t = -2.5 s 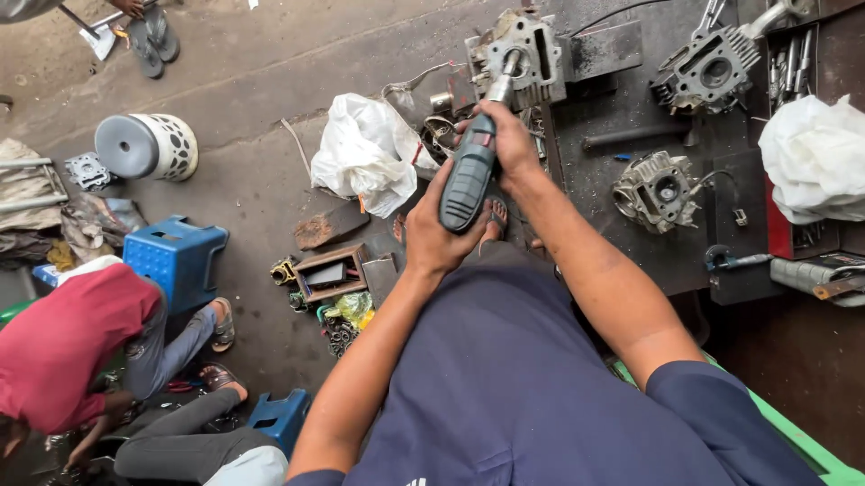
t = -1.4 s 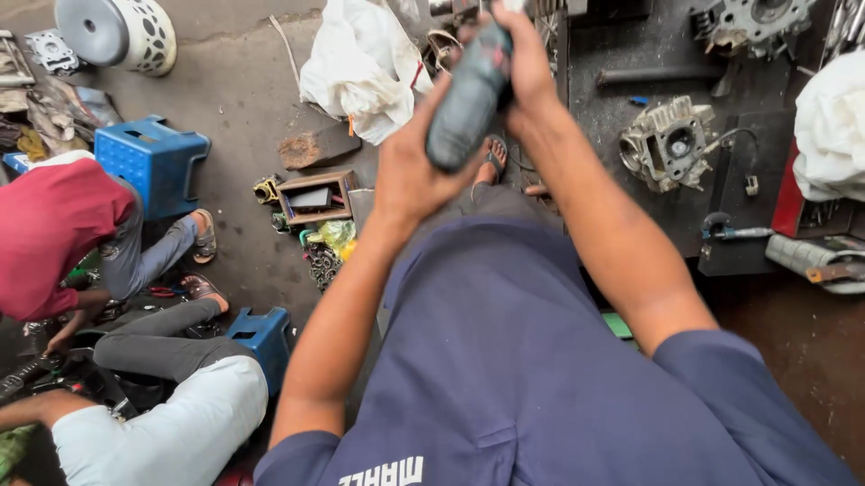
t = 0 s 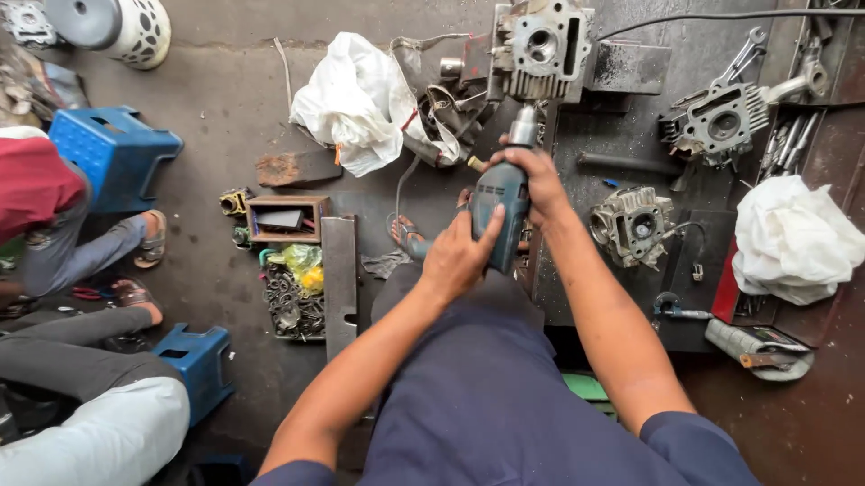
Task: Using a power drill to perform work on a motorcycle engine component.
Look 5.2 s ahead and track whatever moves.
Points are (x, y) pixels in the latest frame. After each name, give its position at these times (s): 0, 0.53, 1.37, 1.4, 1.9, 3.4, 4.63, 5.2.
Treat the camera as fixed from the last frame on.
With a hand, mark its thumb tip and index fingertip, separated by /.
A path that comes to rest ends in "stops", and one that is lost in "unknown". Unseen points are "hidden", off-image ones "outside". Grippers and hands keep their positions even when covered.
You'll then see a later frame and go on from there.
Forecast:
teal power drill: (501, 203) (449, 192) (543, 211) (546, 213) (513, 200) (459, 209) (394, 166) (435, 72)
left hand: (480, 254)/(499, 206) (436, 229)/(443, 191) (563, 245)/(579, 205) (567, 247)/(582, 207) (500, 231)/(543, 209) (434, 240)/(490, 229) (350, 219)/(381, 152) (391, 138)/(426, 42)
right hand: (510, 151)/(501, 136) (473, 145)/(487, 134) (549, 148)/(515, 141) (551, 150)/(517, 143) (516, 150)/(512, 139) (487, 142)/(490, 150) (465, 104)/(457, 112) (503, 46)/(478, 41)

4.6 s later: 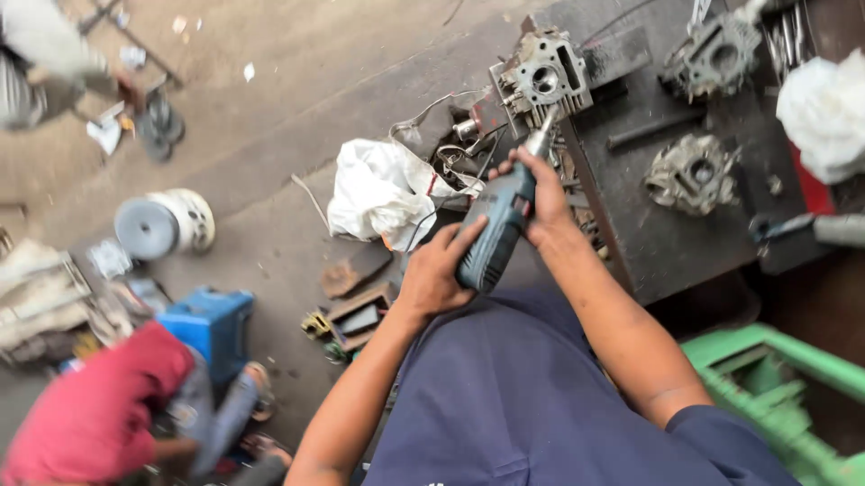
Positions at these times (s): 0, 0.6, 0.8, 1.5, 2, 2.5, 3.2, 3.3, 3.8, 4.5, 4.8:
teal power drill: (499, 223) (497, 152) (499, 132) (529, 85) outside outside outside outside outside (655, 6) (655, 6)
left hand: (474, 283)/(483, 218) (494, 203)/(488, 122) (510, 184)/(494, 106) (526, 109)/(561, 22) outside outside outside outside outside (549, 7)/(583, 23) (480, 72)/(579, 84)
right hand: (521, 149)/(516, 158) (535, 93)/(511, 99) (543, 85)/(517, 91) (567, 57)/(536, 54) outside outside outside outside (449, 50)/(443, 58) (420, 151)/(422, 128) (471, 139)/(471, 124)

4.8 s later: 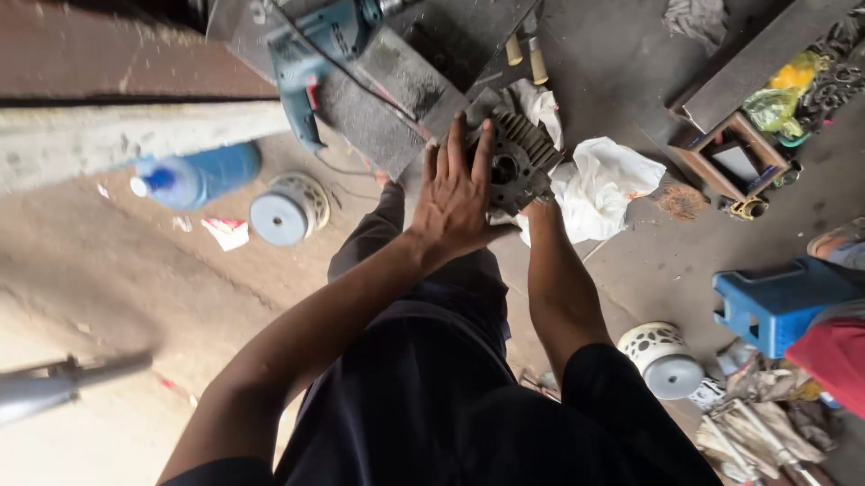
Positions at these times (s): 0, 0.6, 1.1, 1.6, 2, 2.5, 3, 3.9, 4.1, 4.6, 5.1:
finned metal cylinder head: (511, 162) (511, 162) (511, 162) (511, 162) (511, 162) (511, 162) (510, 158) (536, 106) (493, 114) (476, 113) (476, 135)
metal vise handle: (541, 200) (538, 207) (533, 215) (540, 199) (547, 204) (560, 202) (522, 211) hidden hidden hidden hidden
left hand: (516, 233)/(482, 118) (534, 224)/(471, 126) (535, 214)/(478, 122) (527, 210)/(477, 118) (533, 214)/(479, 122) (530, 219)/(480, 116) (529, 214)/(484, 113) (453, 201)/(445, 83) (417, 187)/(424, 96) (406, 187)/(386, 111) (420, 202)/(395, 125)
right hand: (526, 165)/(503, 168) (525, 171)/(501, 164) (540, 190)/(522, 190) (529, 168)/(511, 169) (564, 192)/(559, 177) (598, 187)/(573, 218) (475, 246)/(482, 241) (488, 174)/(569, 81) (471, 167)/(507, 83) (461, 161)/(478, 90) (454, 181)/(464, 112)

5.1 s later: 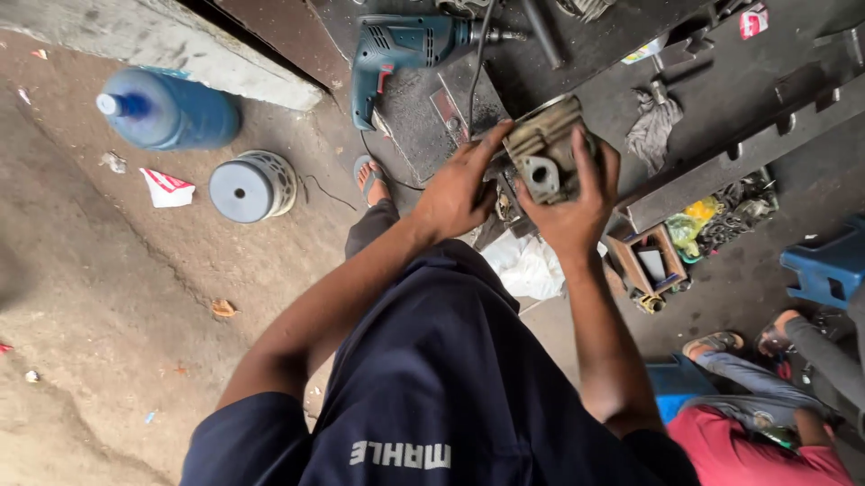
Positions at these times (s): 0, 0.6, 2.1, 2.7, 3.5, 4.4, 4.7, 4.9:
finned metal cylinder head: (551, 153) (574, 144) outside outside outside outside hidden hidden
cylinder head with intake pipe: hidden outside outside outside outside (555, 236) (570, 198) (566, 181)
left hand: (485, 191)/(504, 119) (430, 159)/(426, 99) outside outside (451, 1)/outside (535, 217)/(598, 158) (576, 250)/(587, 137) (554, 228)/(584, 129)
right hand: (522, 183)/(572, 127) (593, 173)/(594, 162) (455, 121)/(473, 102) (499, 237)/(504, 233) (499, 241)/(505, 236) (585, 273)/(571, 237) (573, 236)/(597, 201) (601, 246)/(609, 231)

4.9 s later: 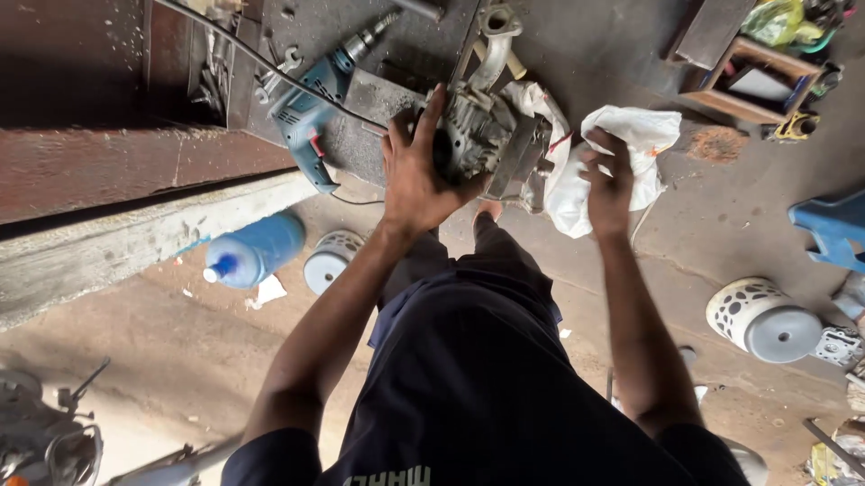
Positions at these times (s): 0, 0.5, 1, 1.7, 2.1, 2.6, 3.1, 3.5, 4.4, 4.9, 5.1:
metal vise handle: (532, 200) (544, 172) (528, 192) (507, 195) hidden hidden hidden hidden hidden hidden hidden
left hand: (486, 186)/(436, 85) (520, 169)/(482, 95) (527, 164)/(482, 96) (511, 174)/(462, 103) (436, 186)/(430, 181) (443, 182)/(445, 165) (446, 184)/(444, 168) (444, 184)/(443, 171) (443, 183)/(443, 170) stops
right hand: (581, 154)/(590, 130) (539, 173)/(544, 149) (506, 215)/(507, 205) (549, 158)/(536, 192) (544, 184)/(567, 138) (457, 169)/(464, 145) (467, 180)/(471, 151) (460, 192)/(470, 158) (458, 190)/(466, 159) (460, 186)/(470, 151) (460, 169)/(473, 141)

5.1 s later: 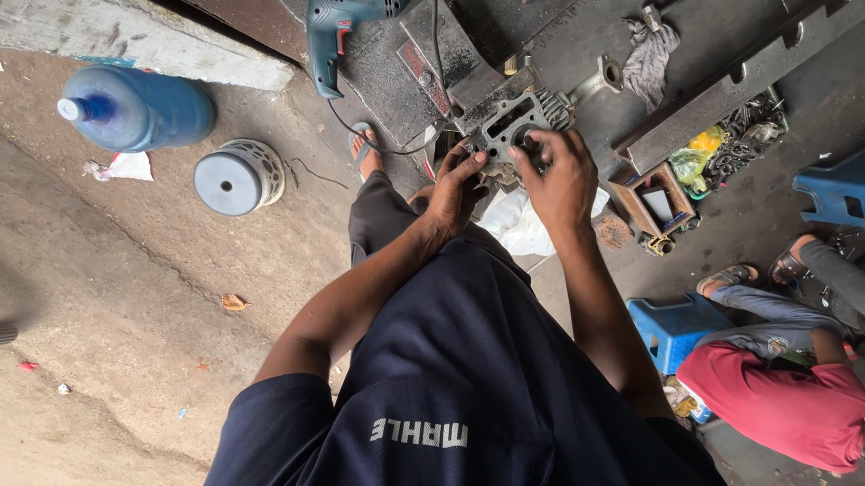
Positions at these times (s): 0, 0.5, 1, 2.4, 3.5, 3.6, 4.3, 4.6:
left hand: (481, 156)/(473, 139) (479, 159)/(457, 139) (530, 203)/(538, 140) (520, 190)/(533, 141) (520, 151)/(540, 140) (522, 148)/(539, 137) (505, 157)/(520, 148) (514, 154)/(526, 149)
right hand: (512, 153)/(537, 135) (644, 125)/(645, 116) (557, 109)/(551, 103) (562, 108)/(552, 101) (555, 110)/(541, 97) (556, 109)/(540, 95) (553, 108)/(542, 92) (556, 110)/(546, 90)

